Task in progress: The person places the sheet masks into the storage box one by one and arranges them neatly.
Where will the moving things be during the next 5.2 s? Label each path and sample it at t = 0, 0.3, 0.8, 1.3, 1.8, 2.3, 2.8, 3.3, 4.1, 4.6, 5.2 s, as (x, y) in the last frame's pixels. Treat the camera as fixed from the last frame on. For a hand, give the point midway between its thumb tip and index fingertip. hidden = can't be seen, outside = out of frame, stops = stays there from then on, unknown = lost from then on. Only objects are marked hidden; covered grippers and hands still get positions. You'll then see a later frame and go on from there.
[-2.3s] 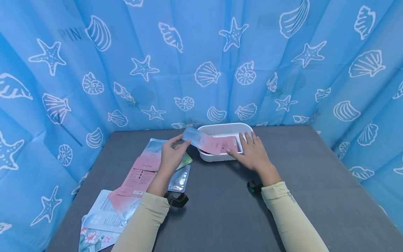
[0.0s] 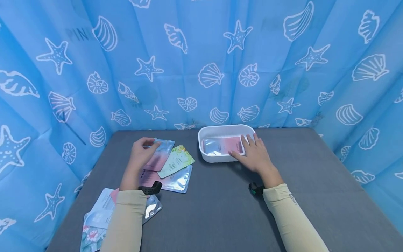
pink and blue gradient sheet mask packet: (157, 155) (157, 155) (157, 154) (158, 154) (158, 154) (159, 155) (162, 155) (166, 149) (176, 143) (184, 145) (189, 148)
left hand: (161, 141) (155, 146) (155, 149) (158, 151) (158, 151) (160, 152) (160, 150) (163, 144) (173, 137) (182, 138) (186, 139)

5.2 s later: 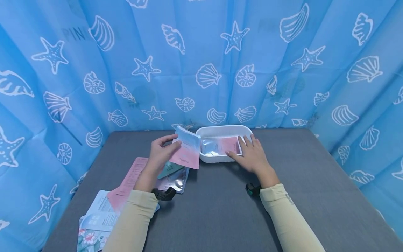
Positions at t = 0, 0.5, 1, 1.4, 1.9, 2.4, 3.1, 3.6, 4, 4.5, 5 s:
pink and blue gradient sheet mask packet: (186, 148) (186, 144) (188, 145) (190, 146) (193, 149) (190, 145) (210, 143) (220, 145) stops
left hand: (183, 139) (179, 137) (179, 136) (178, 136) (182, 142) (185, 143) (193, 146) (195, 148) (185, 144) (181, 150) (178, 153)

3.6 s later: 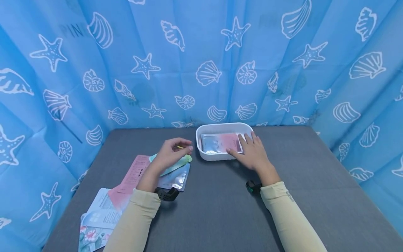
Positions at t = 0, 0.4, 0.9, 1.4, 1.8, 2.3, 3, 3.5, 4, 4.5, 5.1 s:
green floral sheet mask packet: (176, 162) (176, 162) (176, 162) (176, 162) (173, 160) (173, 161) (174, 163) (175, 165) (175, 163) (172, 153) (176, 145)
left hand: (195, 146) (186, 142) (181, 148) (178, 151) (178, 153) (176, 154) (177, 157) (178, 156) (176, 152) (173, 143) (176, 136)

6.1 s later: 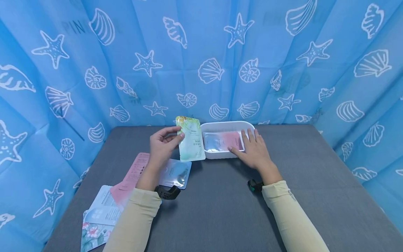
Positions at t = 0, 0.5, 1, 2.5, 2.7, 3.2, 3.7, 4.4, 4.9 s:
green floral sheet mask packet: (191, 139) (192, 140) (195, 139) (215, 141) (216, 141) (219, 142) stops
left hand: (186, 132) (186, 133) (193, 138) (206, 148) (207, 148) (210, 150) (200, 144) (172, 144) (148, 153)

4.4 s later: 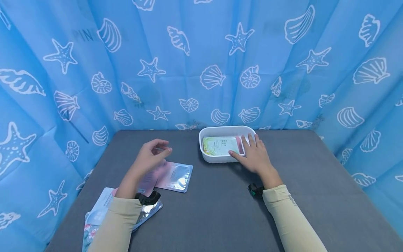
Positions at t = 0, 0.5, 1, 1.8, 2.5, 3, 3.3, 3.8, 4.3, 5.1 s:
pink sheet mask packet with printed text: (145, 181) (145, 181) (144, 176) (151, 174) (156, 169) (157, 168) (160, 163) (173, 154) (185, 148) (193, 142)
left hand: (174, 147) (151, 156) (149, 163) (152, 166) (157, 158) (159, 157) (159, 152) (169, 145) (179, 139) (187, 135)

